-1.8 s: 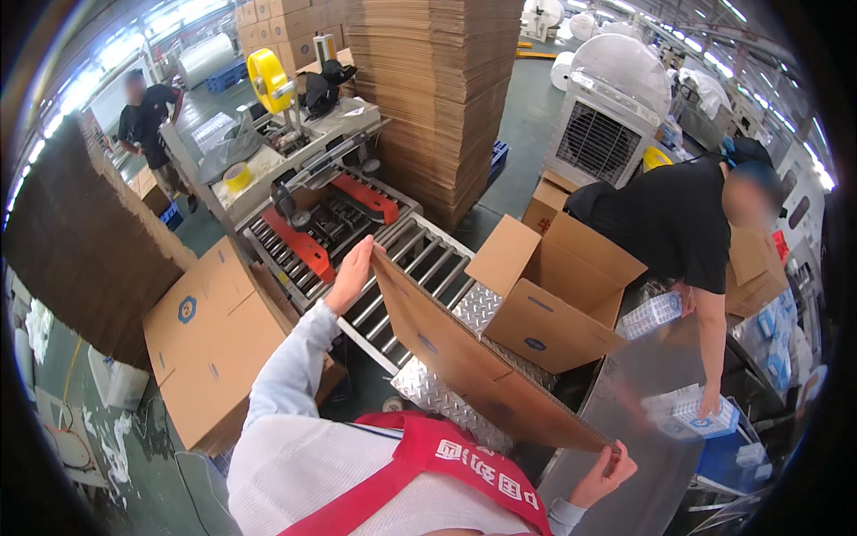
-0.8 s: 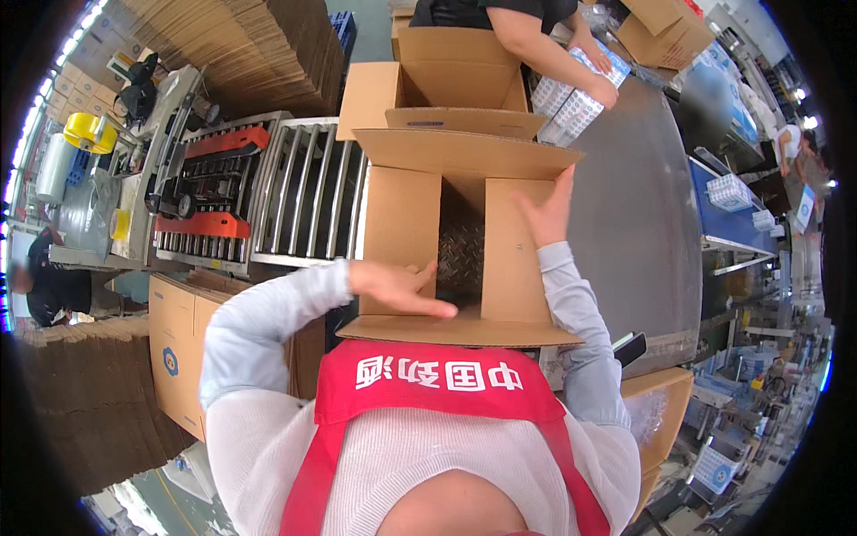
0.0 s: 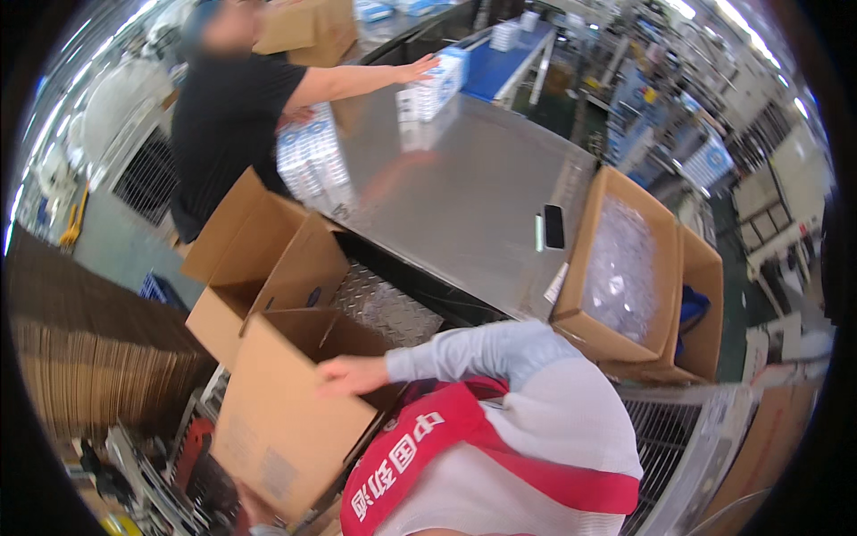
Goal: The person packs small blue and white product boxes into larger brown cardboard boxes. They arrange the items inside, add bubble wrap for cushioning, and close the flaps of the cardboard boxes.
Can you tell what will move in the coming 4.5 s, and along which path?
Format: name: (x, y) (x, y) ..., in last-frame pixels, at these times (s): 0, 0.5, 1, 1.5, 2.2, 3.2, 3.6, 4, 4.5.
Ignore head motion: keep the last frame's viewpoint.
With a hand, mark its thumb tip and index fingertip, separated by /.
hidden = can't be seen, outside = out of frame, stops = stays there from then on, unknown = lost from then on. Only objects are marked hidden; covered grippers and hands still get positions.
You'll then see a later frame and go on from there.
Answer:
brown cardboard box: (301, 402) (339, 370) (378, 361) (381, 342) (367, 352) (374, 355) (371, 352) (368, 351) (361, 348)
left hand: (242, 476)/(258, 462) (303, 414)/(288, 406) (336, 415)/(302, 431) (342, 380)/(316, 394) (329, 397)/(299, 402) (332, 392)/(302, 397) (329, 397)/(299, 401) (327, 399)/(297, 403) (323, 392)/(294, 398)
right hand: (321, 399)/(313, 395) (364, 411)/(320, 384) (424, 306)/(424, 284) (424, 292)/(432, 284) (410, 302)/(418, 294) (417, 301)/(423, 285) (411, 303)/(420, 292) (409, 304)/(418, 295) (405, 302)/(413, 295)

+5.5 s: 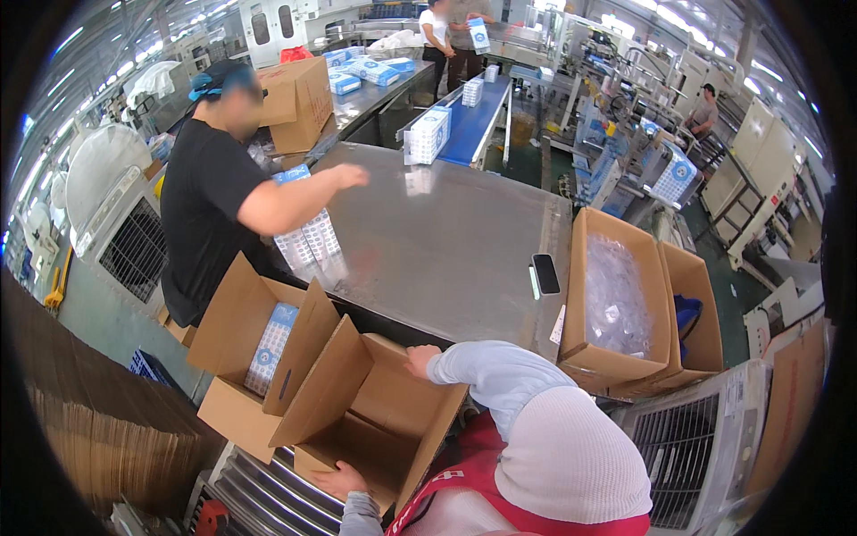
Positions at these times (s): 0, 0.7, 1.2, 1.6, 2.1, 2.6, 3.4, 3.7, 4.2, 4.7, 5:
brown cardboard box: (372, 418) (397, 421) (403, 421) (393, 429) (396, 410) (413, 389) (429, 335) stops
blue and white product pack: hidden hidden (443, 124) (443, 124) (443, 124) (443, 124) (440, 224) (425, 225) (422, 226) (455, 144) (424, 216)
blue and white product pack: hidden hidden hidden hidden (490, 74) (490, 74) (490, 74) (490, 74) (490, 74) (437, 128) (421, 175)
left hand: (336, 465)/(309, 473) (372, 455)/(338, 469) (372, 455)/(338, 469) (364, 466)/(331, 477) (352, 481)/(324, 489) (407, 434)/(369, 430) (448, 262)/(417, 243) (433, 271)/(411, 245) (425, 262)/(384, 237) (438, 276)/(380, 253) (430, 368)/(365, 352)
right hand: (405, 367)/(413, 358) (441, 355)/(447, 344) (437, 353)/(442, 339) (433, 362)/(436, 349) (431, 369)/(418, 347) (397, 226)/(381, 213) (425, 259)/(407, 246) (382, 208)/(388, 219) (401, 231)/(406, 245) (421, 171)/(387, 146) (430, 214)/(392, 185)

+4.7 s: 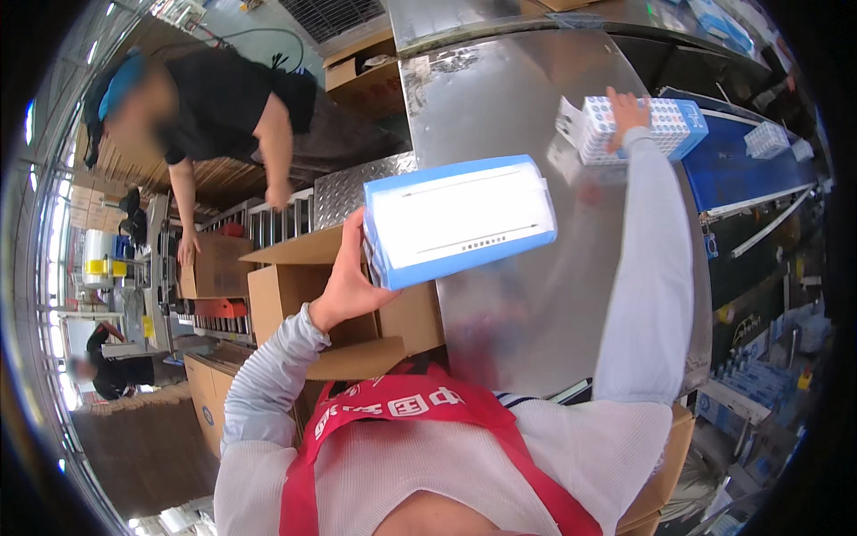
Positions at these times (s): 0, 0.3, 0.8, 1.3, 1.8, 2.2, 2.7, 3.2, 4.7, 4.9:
blue and white product pack: (458, 221) (335, 256) (332, 334) (357, 330) stops
blue and white product pack: (639, 130) (508, 171) (225, 272) (361, 308) (368, 297) stops
blue and white product pack: (766, 139) (766, 139) (766, 139) (766, 139) (648, 127) (528, 185) (390, 322) (316, 254) (336, 280) (336, 280)
left hand: (402, 282)/(372, 205) (307, 325)/(288, 263) (352, 344)/(361, 314) (355, 350)/(341, 313) (351, 300)/(354, 290) (486, 258)/(484, 191) (343, 336)/(323, 284) (335, 279)/(351, 255) (365, 342)/(380, 305) (371, 350)/(385, 312)
right hand: (614, 147)/(604, 83) (556, 199)/(555, 128) (351, 285)/(305, 229) (362, 329)/(355, 315) (601, 129)/(600, 109) (521, 260)/(532, 237) (552, 457)/(558, 466) (571, 460)/(580, 464) (357, 304)/(390, 279) (398, 314)/(425, 305)

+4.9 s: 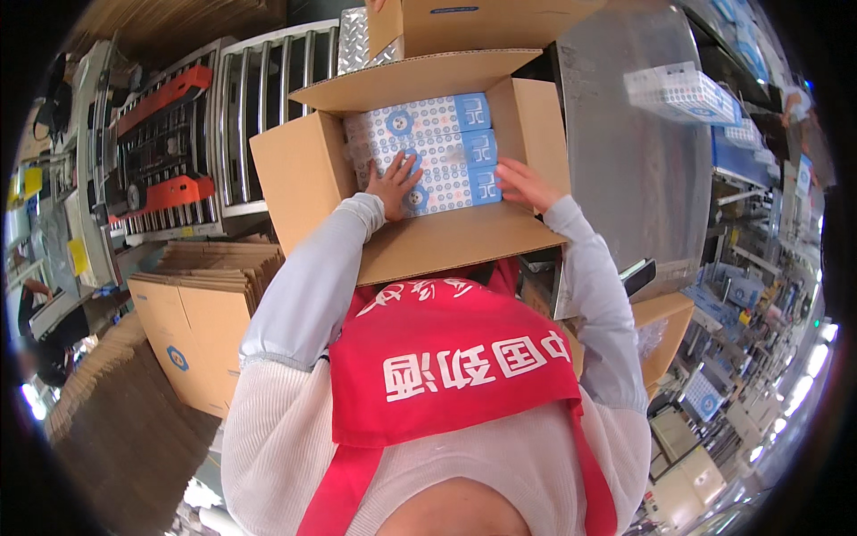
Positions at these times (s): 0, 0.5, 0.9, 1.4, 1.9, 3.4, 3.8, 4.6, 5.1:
brown cardboard box: (418, 163) (418, 163) (418, 163) (418, 163) (418, 163) (418, 163) (418, 163) (418, 163) (328, 188)
blue and white product pack: (686, 94) (686, 94) (682, 95) (637, 96) (631, 111) (627, 115) (598, 119) outside (322, 133)
blue and white product pack: (741, 133) (741, 133) (741, 133) (716, 108) (667, 140) (675, 145) (638, 151) (619, 135) (305, 207)
blue and white product pack: hidden hidden (786, 173) (786, 173) (786, 173) (714, 166) (730, 167) (822, 270) (198, 346)
left hand: (399, 218)/(420, 170) (392, 224)/(405, 181) (532, 144)/(540, 136) (604, 129)/(627, 98) (604, 157)/(610, 114) (619, 161)/(613, 96) (618, 128)/(587, 112) outside (311, 193)/(309, 143)
right hand: (500, 167)/(502, 161) (565, 176)/(558, 165) (666, 81)/(668, 56) (673, 69)/(680, 57) (609, 162)/(619, 143) (644, 193)/(655, 179) (650, 184)/(632, 182) (572, 277)/(548, 256) (499, 121)/(491, 111)

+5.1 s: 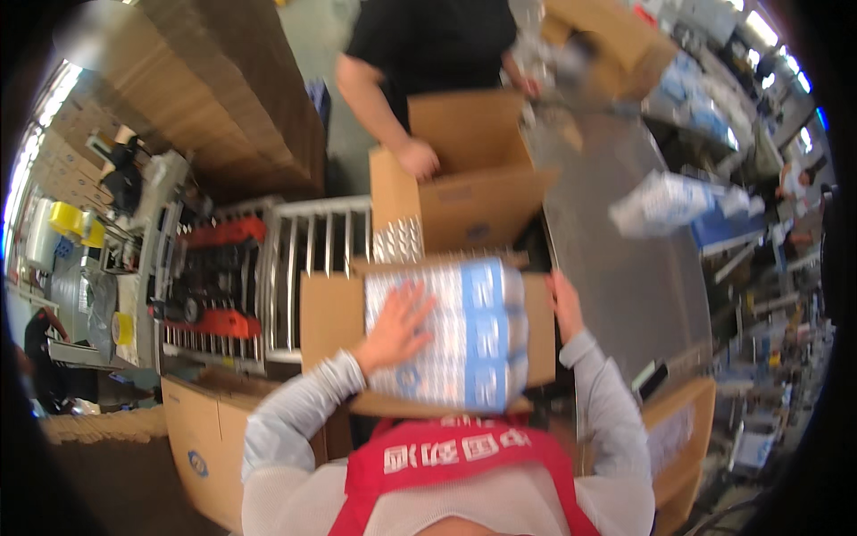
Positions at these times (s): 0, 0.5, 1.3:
brown cardboard box: (426, 335) (456, 320) (445, 314)
blue and white product pack: (445, 336) (441, 329) (433, 318)
left hand: (425, 334)/(430, 297) (380, 319)/(367, 309) (370, 313)/(360, 308)
right hand: (550, 280)/(542, 273) (508, 291)/(504, 283) (500, 322)/(489, 324)

